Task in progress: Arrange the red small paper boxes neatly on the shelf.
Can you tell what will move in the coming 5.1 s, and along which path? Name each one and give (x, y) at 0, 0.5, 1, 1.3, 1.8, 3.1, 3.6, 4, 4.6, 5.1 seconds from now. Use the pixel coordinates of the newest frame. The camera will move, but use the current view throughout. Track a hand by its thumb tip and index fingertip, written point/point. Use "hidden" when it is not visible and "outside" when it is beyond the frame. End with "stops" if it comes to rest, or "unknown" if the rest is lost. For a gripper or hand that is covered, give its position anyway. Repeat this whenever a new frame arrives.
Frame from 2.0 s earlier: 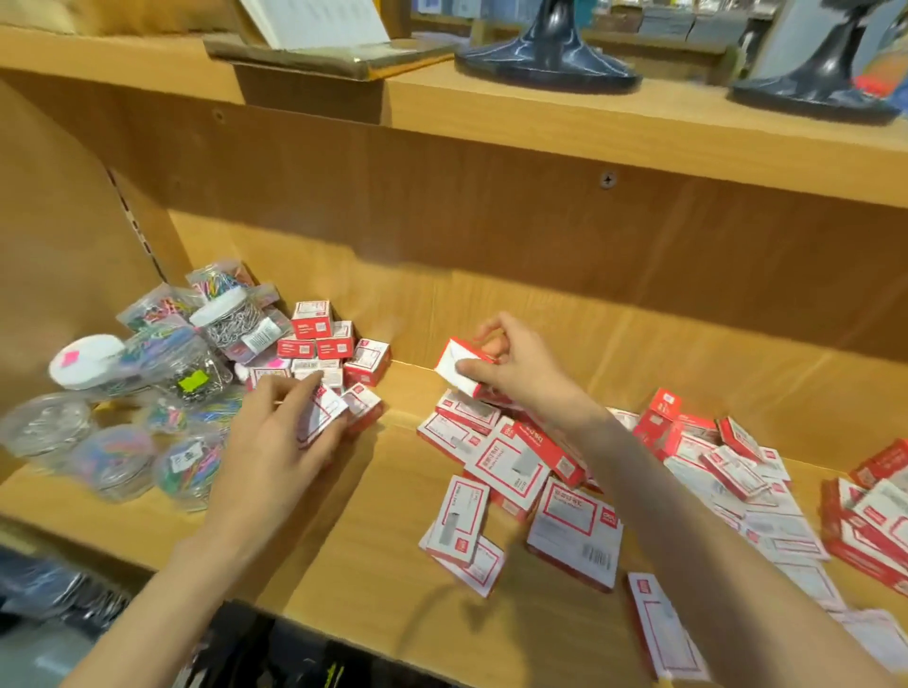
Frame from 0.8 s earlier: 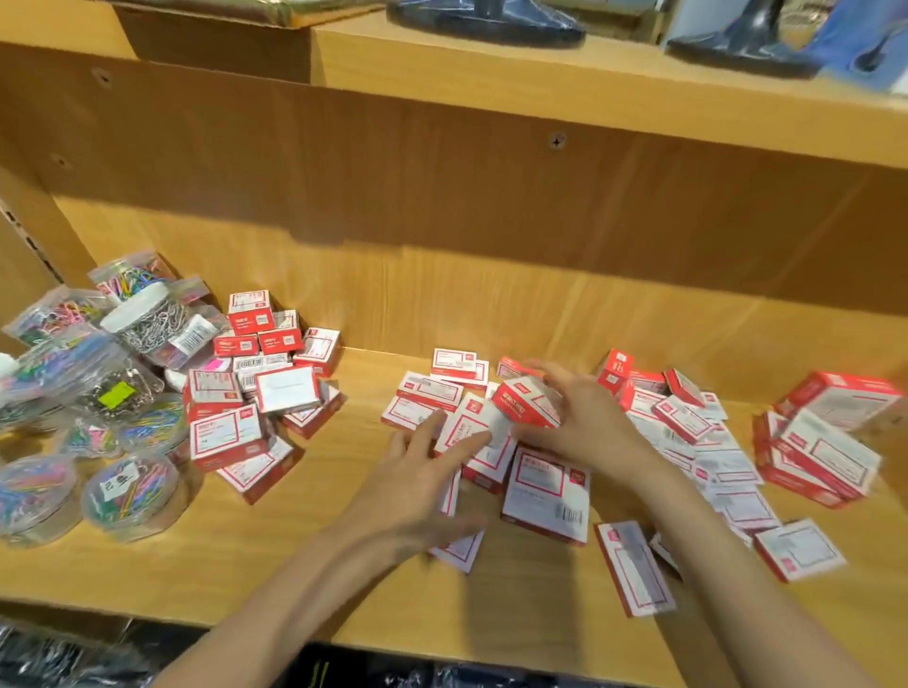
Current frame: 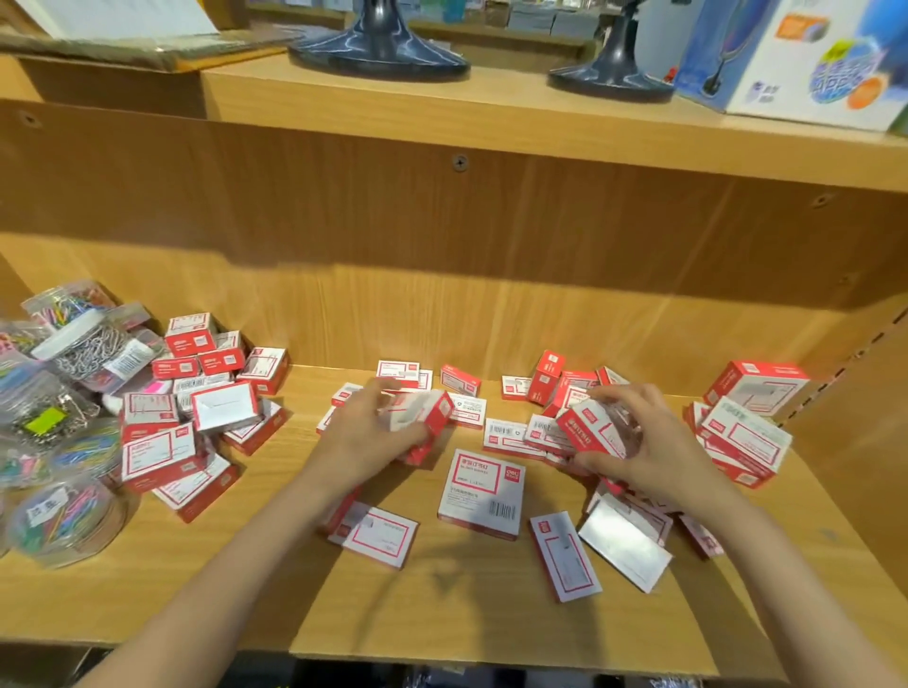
large red and white staple box: (592, 430) (465, 439) (503, 425) stops
large red and white staple box: (421, 418) (374, 427) (430, 424) stops
medium red and white staple box: hidden hidden hidden (592, 409) (592, 409) (592, 409) (703, 377) (622, 436) (625, 436) (614, 430)
medium red and white staple box: (745, 434) (745, 434) (745, 434) (745, 434) (745, 434) (745, 434) (745, 434) (745, 434) (726, 447) (702, 453)
medium red and white staple box: (726, 460) (726, 460) (726, 460) (726, 460) (726, 460) (726, 460) (726, 460) (715, 462) (699, 465) (674, 480)
left hand: (429, 423)/(405, 380) (398, 452)/(365, 388) (442, 469)/(427, 401) (439, 458)/(436, 417) (582, 455)/(592, 427) (580, 434)/(553, 423) (580, 429)/(557, 422) (563, 401)/(561, 380) (614, 439)/(626, 424) (600, 435)/(611, 417)
right hand: (572, 457)/(584, 388) (451, 467)/(443, 401) (572, 444)/(578, 415) (624, 464)/(615, 432) (679, 433)/(662, 419) (612, 447)/(606, 396) (700, 393)/(734, 357) (661, 454)/(665, 432) (716, 488)/(741, 423) (706, 480)/(713, 433)

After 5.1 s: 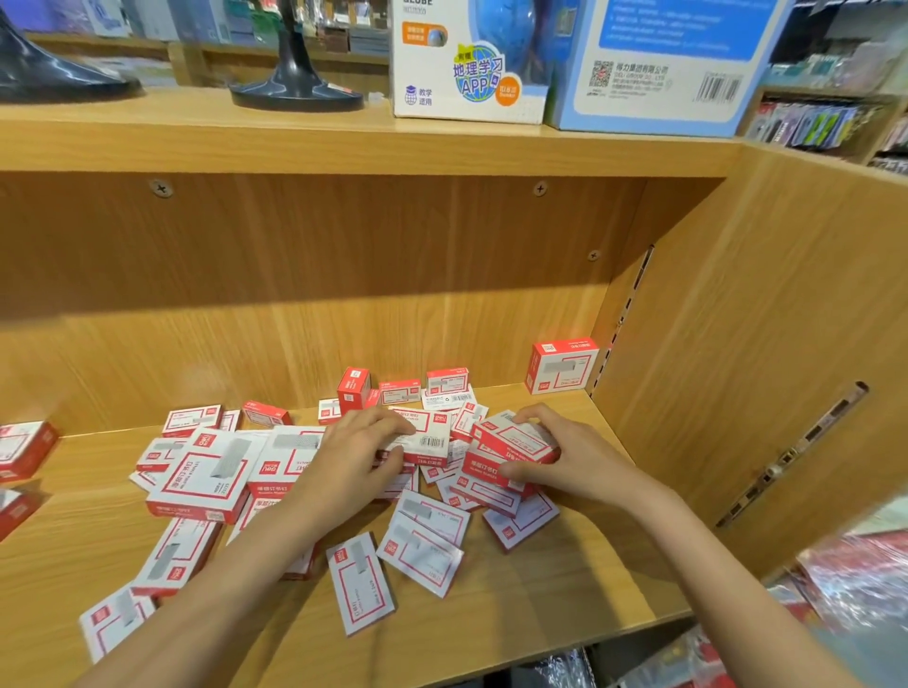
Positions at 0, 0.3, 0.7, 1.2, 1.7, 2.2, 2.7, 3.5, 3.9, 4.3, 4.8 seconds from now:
large red and white staple box: (288, 458) (288, 458) (297, 459) (228, 456) (268, 462) (315, 459) (293, 458) stops
medium red and white staple box: (418, 434) (414, 435) hidden hidden hidden hidden (407, 430) (401, 426) (405, 424) (414, 416) (383, 434)
medium red and white staple box: (514, 437) (501, 423) (395, 429) (434, 435) stops
medium red and white staple box: (492, 470) (497, 471) (519, 451) (519, 451) (519, 451) (507, 458) (524, 423) (547, 417) (552, 416) (553, 400) (524, 411)
left hand: (403, 443)/(417, 422) (384, 448)/(396, 427) (251, 469)/(244, 410) (121, 585)/(117, 493) (101, 573)/(120, 522) (273, 466)/(295, 441) (412, 447)/(415, 428) (412, 447)/(421, 425) (421, 441)/(430, 419) (430, 430)/(437, 417) (510, 408)/(507, 390)
right hand: (494, 466)/(508, 418) (487, 451)/(496, 409) (371, 458)/(375, 404) (184, 471)/(176, 428) (206, 477)/(192, 420) (475, 501)/(491, 440) (529, 436)/(528, 406) (545, 423)/(540, 385) (561, 415)/(552, 383) (570, 393)/(557, 359) (550, 420)/(541, 378)

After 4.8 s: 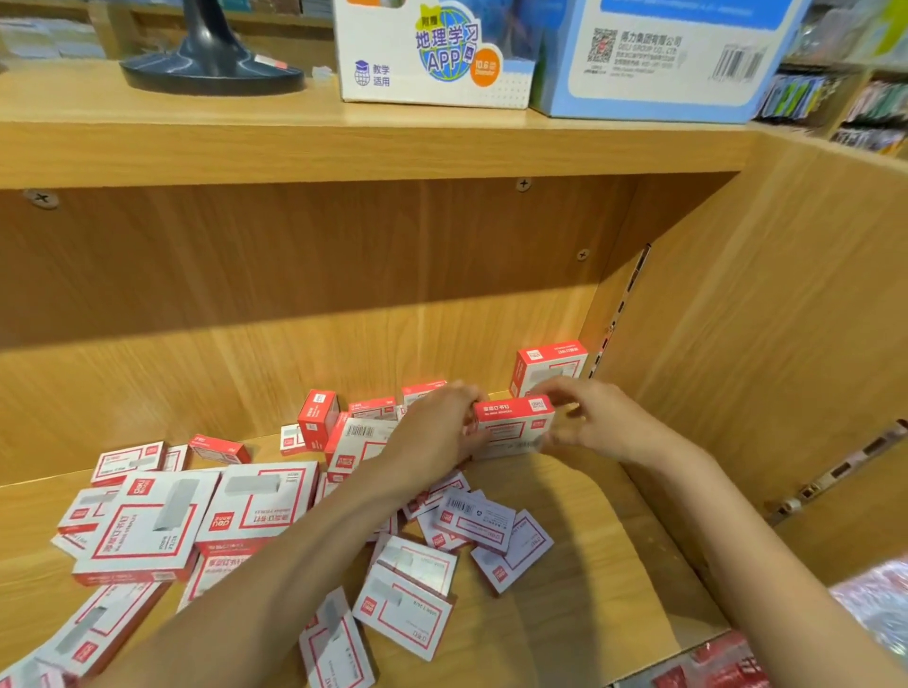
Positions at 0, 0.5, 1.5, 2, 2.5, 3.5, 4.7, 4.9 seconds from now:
medium red and white staple box: (549, 367) (549, 367) (549, 367) (538, 362) (536, 367) (540, 362) (537, 390) (546, 396)
medium red and white staple box: (511, 424) (544, 408) (548, 394) (535, 396) (521, 406) (545, 393) (503, 436) (501, 438)
left hand: (496, 430)/(492, 408) (490, 419)/(497, 375) (514, 434)/(528, 387) (513, 401)/(516, 382) (497, 415)/(492, 400) (529, 393)/(527, 373) (474, 429)/(485, 407) (474, 430)/(485, 407)
right hand: (540, 439)/(528, 392) (546, 420)/(550, 388) (573, 398)/(570, 361) (553, 369)/(547, 339) (546, 359)/(541, 339) (561, 366)/(551, 346) (528, 380)/(517, 359) (550, 401)/(539, 380)

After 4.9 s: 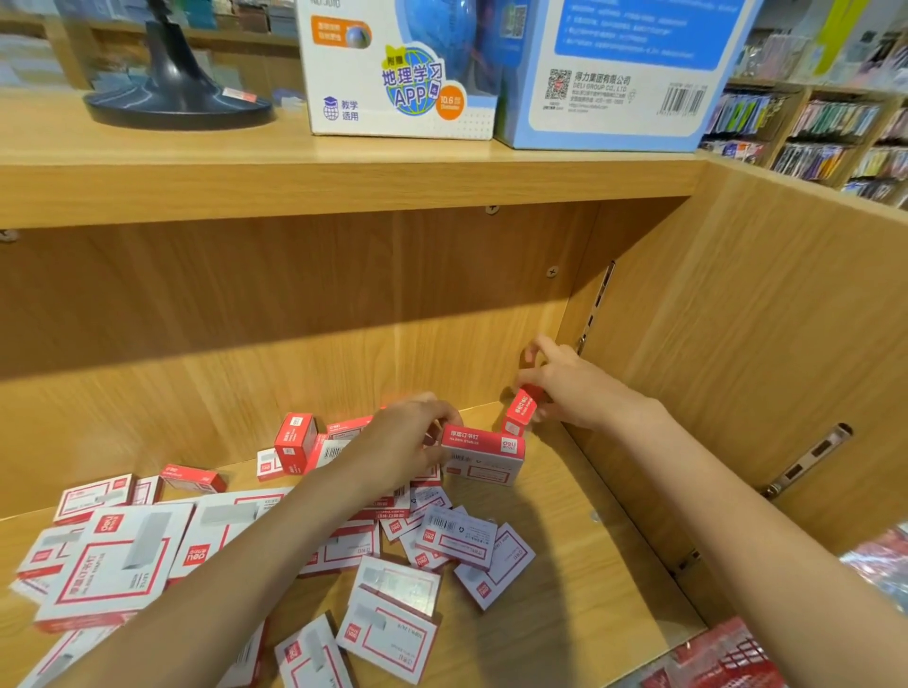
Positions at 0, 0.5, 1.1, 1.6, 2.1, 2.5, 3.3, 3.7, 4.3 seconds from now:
medium red and white staple box: (524, 409) (512, 383) (486, 380) (512, 403) (513, 381) (520, 369) stops
medium red and white staple box: (325, 515) (325, 515) (325, 515) (325, 515) (325, 515) (325, 515) (356, 511) (378, 493) (376, 467)
medium red and white staple box: (333, 452) (333, 452) (333, 452) (333, 452) (333, 452) (333, 452) (337, 492) (397, 461) (454, 396)
medium red and white staple box: (481, 454) (479, 454) (481, 452) (482, 453) (524, 413) (526, 400) (521, 408) stops
left hand: (454, 447)/(464, 424) (459, 440)/(466, 418) (465, 381)/(468, 361) (479, 430)/(477, 397) (507, 415)/(483, 385) (498, 410)/(499, 381) (334, 517)/(354, 442) (359, 517)/(366, 441) (358, 499)/(356, 466)
right hand: (528, 414)/(516, 394) (515, 362)/(523, 326) (511, 392)/(509, 356) (532, 399)/(525, 375) (537, 436)/(537, 382) (550, 425)/(549, 386) (373, 518)/(368, 453) (427, 442)/(420, 421) (476, 382)/(475, 368)

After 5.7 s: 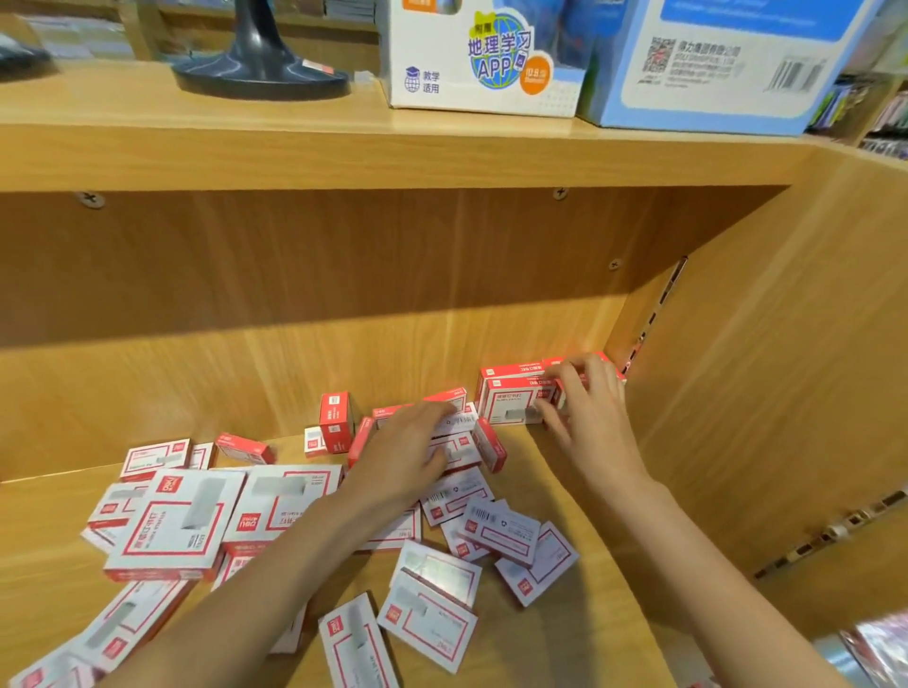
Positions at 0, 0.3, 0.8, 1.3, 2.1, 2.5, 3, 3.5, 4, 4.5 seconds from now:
small flat staple box: (488, 444) (489, 439) (492, 469) (438, 414) (444, 522) (444, 538) stops
small flat staple box with barcode: hidden (448, 420) (448, 420) (448, 420) (448, 420) (448, 420) (441, 429) (431, 439) (434, 436) (466, 441)
small flat staple box: hidden hidden hidden (382, 497) (377, 498) (378, 503) (378, 505) (367, 499) (380, 503) (425, 478)
left hand: (446, 438)/(457, 393) (438, 469)/(449, 443) (426, 497)/(438, 470) (357, 497)/(372, 481) (381, 532)/(381, 453) (382, 533)/(383, 466) (380, 533)/(382, 473) (373, 528)/(368, 474) (398, 462)/(393, 433) (428, 469)/(414, 449)
right hand: (540, 403)/(549, 379) (479, 454)/(490, 443) (500, 472)/(493, 456) (449, 412)/(430, 395) (442, 529)/(428, 493) (442, 456)/(420, 433) (450, 471)/(428, 442) (432, 474)/(416, 432) (444, 453)/(426, 424) (469, 436)/(459, 424)

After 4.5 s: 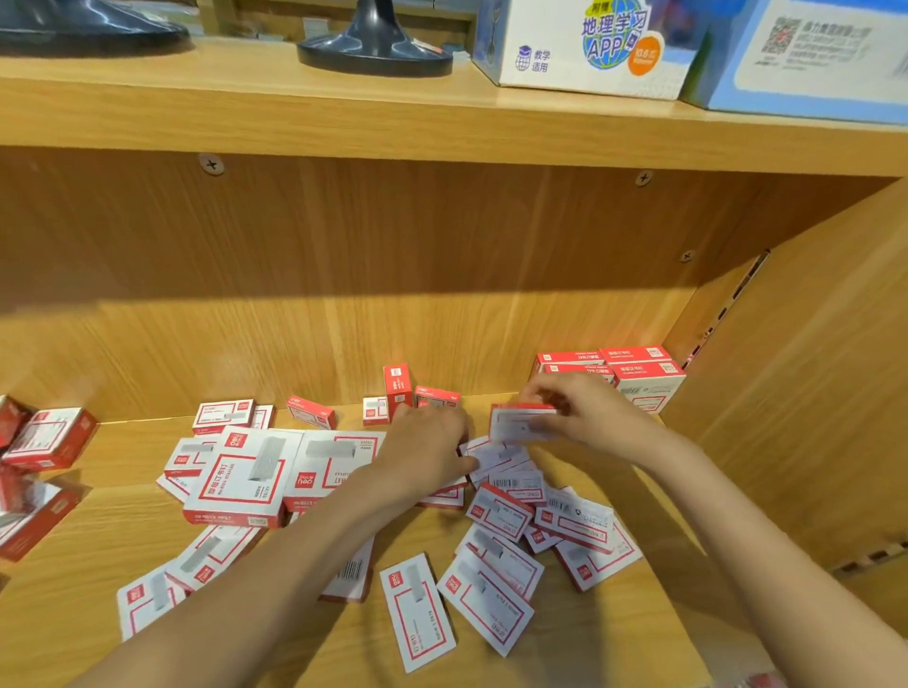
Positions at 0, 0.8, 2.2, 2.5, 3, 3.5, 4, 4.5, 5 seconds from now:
small flat staple box with barcode: (521, 423) (500, 392) (503, 380) stops
small flat staple box: (480, 454) (445, 484) (424, 480) (441, 455) (504, 412) (503, 408) stops
left hand: (482, 445)/(469, 426) (476, 432)/(477, 423) (409, 504)/(419, 425) (427, 472)/(433, 429) (486, 425)/(474, 404) (484, 417)/(485, 395) (484, 407)/(480, 392) stops
right hand: (525, 417)/(516, 405) (532, 400)/(531, 384) (436, 501)/(424, 457) (453, 469)/(460, 443) (532, 422)/(527, 395) (532, 412)/(532, 397) (526, 400)/(537, 390) (541, 413)/(551, 380) (555, 390)/(567, 388)

